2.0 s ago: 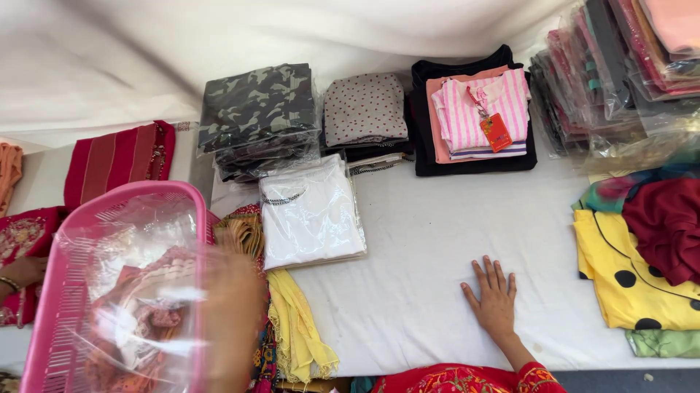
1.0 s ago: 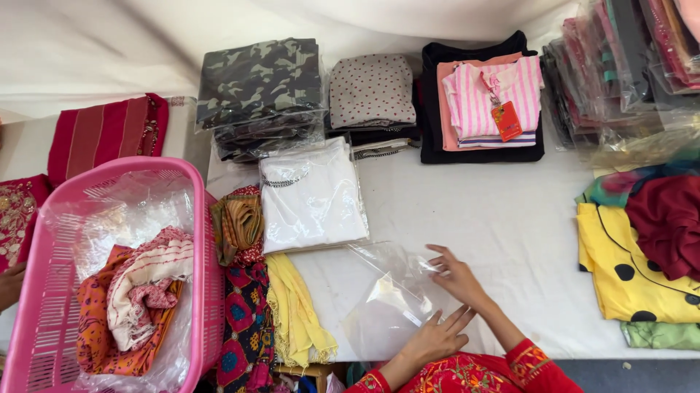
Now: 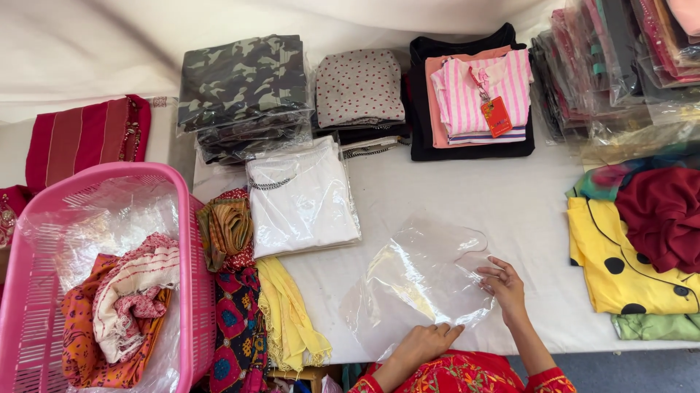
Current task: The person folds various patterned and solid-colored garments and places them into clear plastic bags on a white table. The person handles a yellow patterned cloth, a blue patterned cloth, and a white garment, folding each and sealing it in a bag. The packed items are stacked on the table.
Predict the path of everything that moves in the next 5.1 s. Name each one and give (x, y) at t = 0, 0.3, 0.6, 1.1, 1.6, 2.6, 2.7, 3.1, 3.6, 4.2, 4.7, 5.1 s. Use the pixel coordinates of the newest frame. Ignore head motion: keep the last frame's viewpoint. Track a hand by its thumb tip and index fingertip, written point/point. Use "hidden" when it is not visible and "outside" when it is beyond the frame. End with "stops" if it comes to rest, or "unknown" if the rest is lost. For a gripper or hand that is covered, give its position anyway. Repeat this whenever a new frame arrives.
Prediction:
clear plastic bag: (418, 286) (418, 286) (417, 289) (401, 309) (358, 305) (392, 294) (395, 295) (420, 275) (435, 259) (413, 260) (426, 266) (426, 274)
left hand: (444, 338)/(460, 323) (443, 339)/(459, 325) (443, 341)/(452, 325) (402, 273)/(393, 257) (447, 314)/(444, 312) (452, 305)/(457, 296) (447, 305)/(456, 302) (417, 299)/(408, 267) (406, 246)/(393, 223) (369, 258)/(361, 242) (371, 248)/(356, 231) (358, 240)/(353, 249)
right hand: (486, 277)/(489, 258) (486, 277)/(489, 259) (487, 278)/(489, 259) (455, 276)/(448, 267) (482, 249)/(434, 253) (467, 258)/(469, 249) (456, 274)/(453, 264) (467, 290)/(461, 242) (489, 272)/(488, 229) (459, 267)/(462, 226) (476, 279)/(477, 237) (472, 284)/(474, 242)

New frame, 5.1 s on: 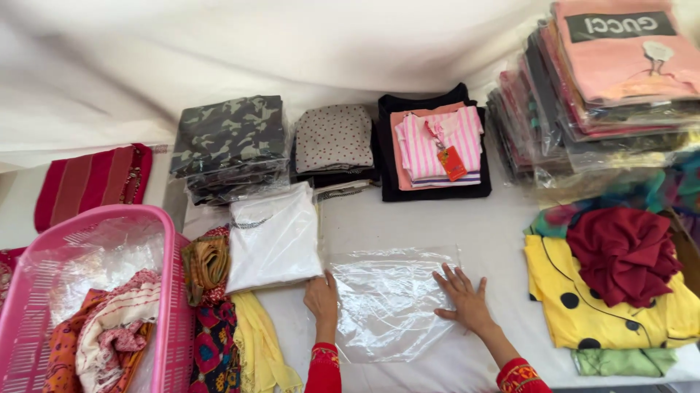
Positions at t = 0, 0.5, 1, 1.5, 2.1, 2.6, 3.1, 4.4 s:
clear plastic bag: (392, 303) (388, 301) (409, 316) (406, 301) (366, 283) (365, 279) (361, 271) (341, 286)
left hand: (329, 271)/(325, 279) (324, 270)/(320, 283) (352, 301)/(330, 290) (322, 274)/(317, 274) (308, 269)/(308, 267) (308, 294)/(299, 294) (354, 261)/(350, 253) (339, 148)/(331, 145)
right hand: (436, 314)/(436, 272) (434, 312)/(434, 271) (464, 332)/(456, 284) (459, 322)/(452, 278) (395, 301)/(397, 257) (410, 293)/(406, 260) (418, 293)/(405, 263) (419, 297)/(405, 271)

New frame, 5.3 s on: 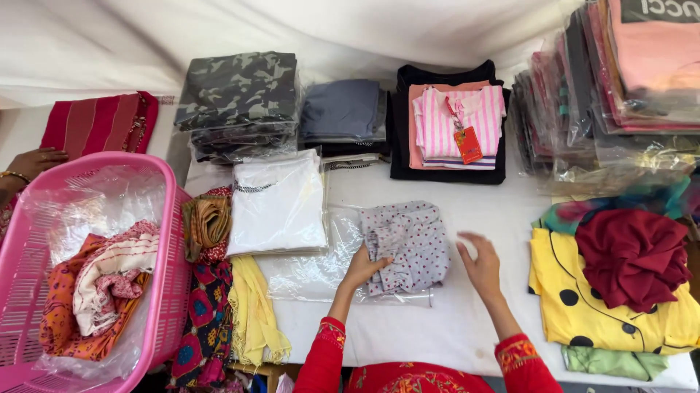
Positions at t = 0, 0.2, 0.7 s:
grey polka-dot garment: (405, 247) (417, 254) (406, 263)
right hand: (453, 249)/(457, 236) (424, 241)/(422, 197) (407, 287)/(418, 252)

